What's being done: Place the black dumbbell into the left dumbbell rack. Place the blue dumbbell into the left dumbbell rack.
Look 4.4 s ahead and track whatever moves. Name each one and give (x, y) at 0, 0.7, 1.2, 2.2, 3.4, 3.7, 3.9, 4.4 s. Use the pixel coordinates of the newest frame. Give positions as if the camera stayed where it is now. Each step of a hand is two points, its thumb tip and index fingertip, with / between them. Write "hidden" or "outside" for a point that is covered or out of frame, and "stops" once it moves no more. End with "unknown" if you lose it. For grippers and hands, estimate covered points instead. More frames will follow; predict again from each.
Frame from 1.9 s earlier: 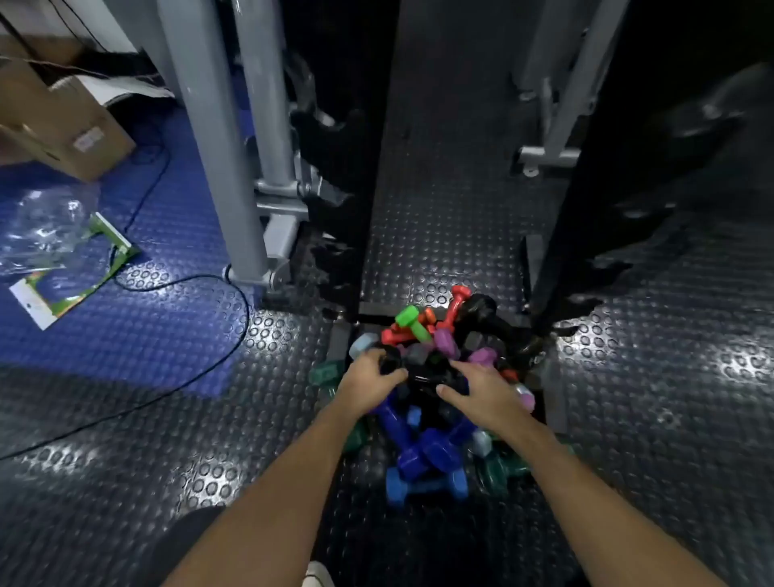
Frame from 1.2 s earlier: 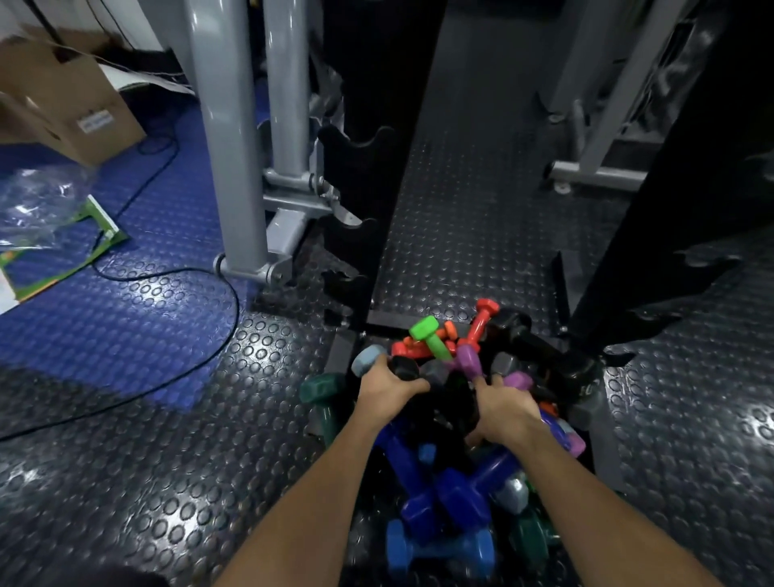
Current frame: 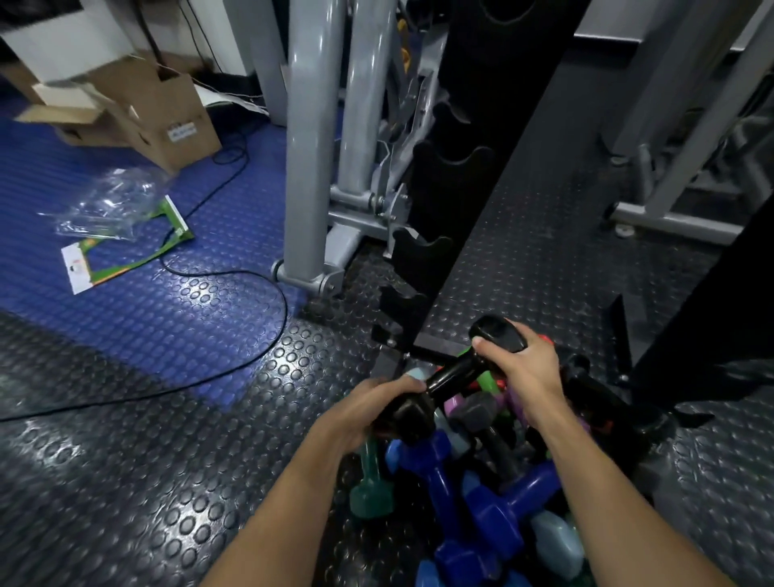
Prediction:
black dumbbell: (450, 378) (388, 381) (347, 354) (382, 311) (394, 338) stops
dark blue dumbbell: (524, 496) (524, 496) (524, 496) (524, 496) (524, 496) (524, 496) (543, 500) (538, 493)
left hand: (425, 388)/(419, 394) (406, 386)/(405, 399) (355, 342)/(359, 359) (383, 297)/(381, 303) (419, 351)/(403, 350) (480, 420)/(462, 426) (501, 461)/(474, 476) (501, 486)/(465, 491)
right hand: (471, 345)/(487, 328) (383, 347)/(409, 330) (408, 296)/(441, 271) (415, 291)/(432, 271) (458, 361)/(466, 348) (501, 393)/(501, 387) (540, 419)/(561, 419) (549, 454)/(564, 440)

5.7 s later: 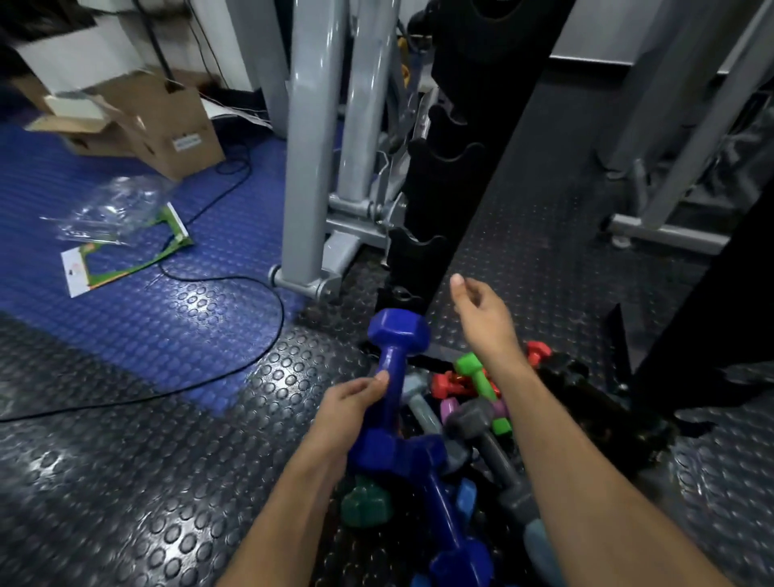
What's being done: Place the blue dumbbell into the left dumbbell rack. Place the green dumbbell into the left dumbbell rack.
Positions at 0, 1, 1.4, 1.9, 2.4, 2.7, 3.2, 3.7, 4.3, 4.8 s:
dark blue dumbbell: (388, 390) (385, 256) (400, 285) (397, 302) stops
dark green dumbbell: (364, 494) (364, 494) (364, 494) (364, 494) (361, 472) (361, 465) (352, 469) (346, 409) (398, 382) (417, 349)
left hand: (390, 378)/(396, 396) (386, 253)/(382, 251) (381, 237)/(391, 249) (355, 285)/(365, 299) (397, 400)/(364, 409) (408, 421)/(376, 404) (370, 415)/(354, 414) (331, 360)/(323, 369) (370, 349)/(366, 367) (389, 334)/(381, 352)
right hand: (452, 274)/(461, 278) (444, 245)/(455, 232) (446, 247)/(459, 232) (448, 269)/(461, 259) (387, 404)/(390, 417) (397, 404)/(397, 411) (378, 409)/(377, 419) (383, 378)/(375, 397) (438, 346)/(437, 352) (453, 287)/(454, 295)

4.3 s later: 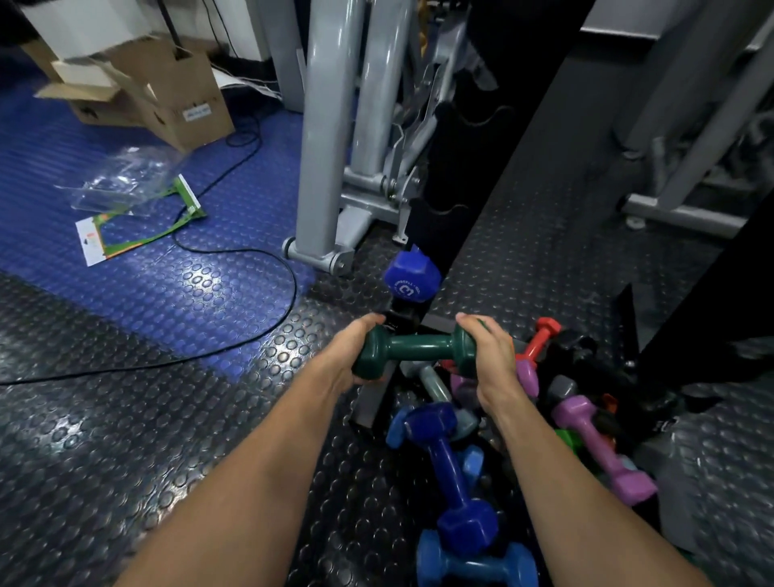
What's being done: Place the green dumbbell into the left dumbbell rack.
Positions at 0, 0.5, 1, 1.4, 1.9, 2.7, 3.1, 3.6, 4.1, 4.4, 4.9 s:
dark green dumbbell: (415, 349) (441, 309) (420, 287) (382, 277) (357, 193) (415, 163) (420, 179) (438, 204) (439, 209) stops
left hand: (387, 318)/(382, 335) (411, 298)/(401, 318) (446, 289)/(437, 295) (405, 271)/(397, 282) (373, 174)/(370, 198) (424, 148)/(427, 147) (416, 113)/(427, 147) (428, 93)/(466, 149) (431, 99)/(459, 147) (419, 112)/(439, 148) (499, 355)/(482, 360)
right hand: (454, 315)/(453, 321) (476, 254)/(476, 262) (428, 208)/(435, 229) (443, 181)/(448, 213) (467, 166)/(516, 132) (473, 163)/(514, 134) (473, 165)/(513, 135) (475, 167)/(512, 137) (478, 171)/(514, 136) (488, 184)/(520, 153) (534, 366)/(531, 369)

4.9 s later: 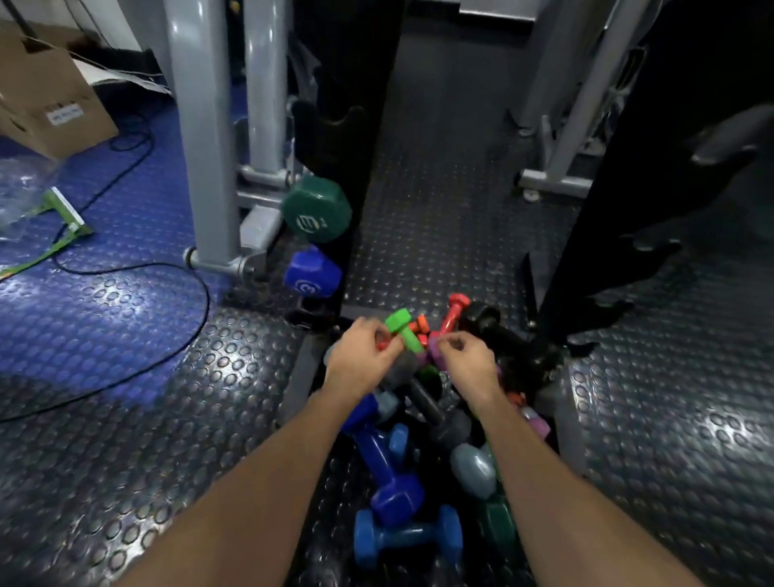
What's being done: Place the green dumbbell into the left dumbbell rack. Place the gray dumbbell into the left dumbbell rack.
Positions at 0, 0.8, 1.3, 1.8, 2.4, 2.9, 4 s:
dark gray dumbbell: (426, 401) (425, 402) (420, 381) (430, 335) (369, 269) (271, 222) (299, 86)
left hand: (401, 337)/(387, 344) (422, 373)/(406, 360) (407, 362)/(392, 348) (403, 328)/(394, 331) (406, 223)/(384, 253) (271, 166)/(286, 206) (288, 47)/(294, 34)
right hand: (436, 341)/(434, 345) (424, 438)/(443, 420) (431, 412)/(450, 381) (457, 307)/(480, 295) (376, 177)/(399, 165) (366, 11)/(423, 28) outside

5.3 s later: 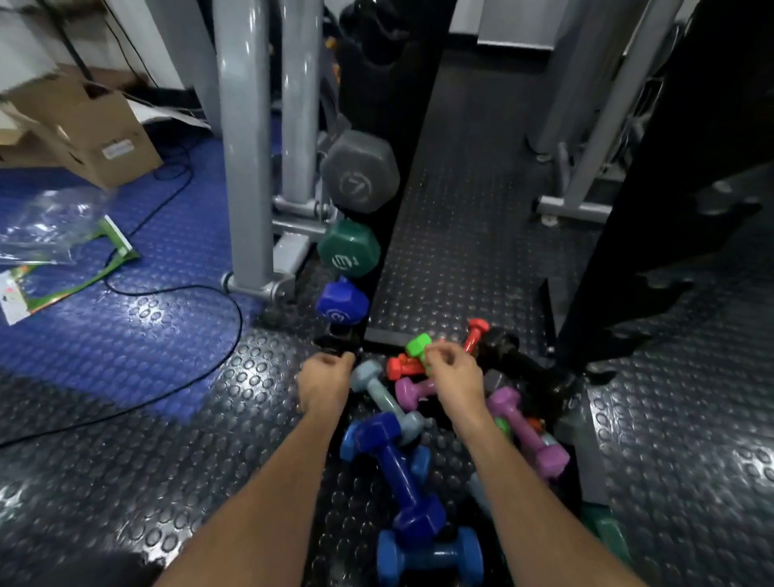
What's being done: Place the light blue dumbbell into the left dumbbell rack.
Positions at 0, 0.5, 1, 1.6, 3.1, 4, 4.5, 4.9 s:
pale gray-blue dumbbell: (386, 401) (388, 402) (388, 402) (402, 399) (446, 225) outside (346, 16) (378, 69)
left hand: (350, 357)/(344, 366) (370, 378)/(371, 357) (375, 372)/(375, 363) (371, 382)/(377, 350) (484, 193)/(461, 214) outside outside outside
right hand: (429, 347)/(424, 352) (395, 411)/(414, 421) (392, 412)/(411, 427) (412, 417)/(430, 407) (420, 109)/(464, 114) outside outside outside

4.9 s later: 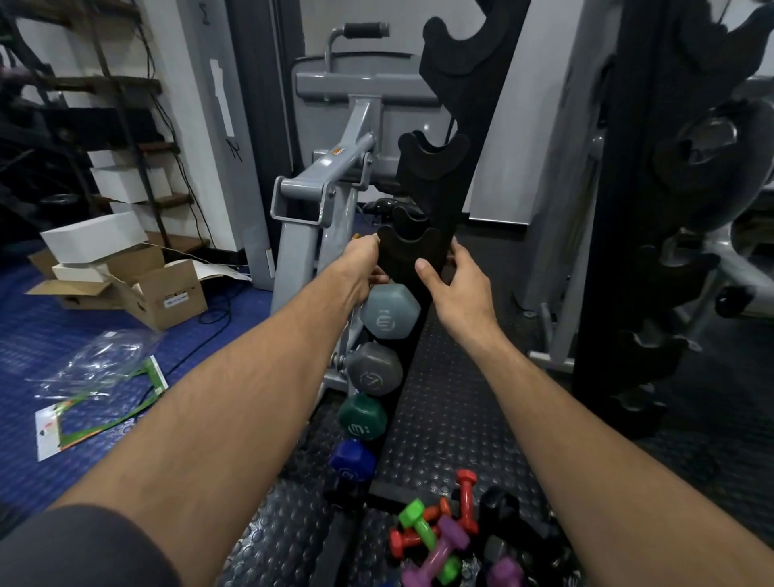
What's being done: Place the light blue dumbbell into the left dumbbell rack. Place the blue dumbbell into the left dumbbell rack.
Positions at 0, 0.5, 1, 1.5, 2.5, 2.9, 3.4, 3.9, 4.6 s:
left hand: (385, 246)/(383, 243) (375, 221)/(400, 245) (348, 257)/(370, 268) (395, 423)/(403, 420) outside outside outside outside outside
right hand: (419, 261)/(444, 236) (424, 260)/(445, 235) (446, 292)/(473, 268) (470, 423)/(486, 400) (507, 585)/outside outside outside outside outside

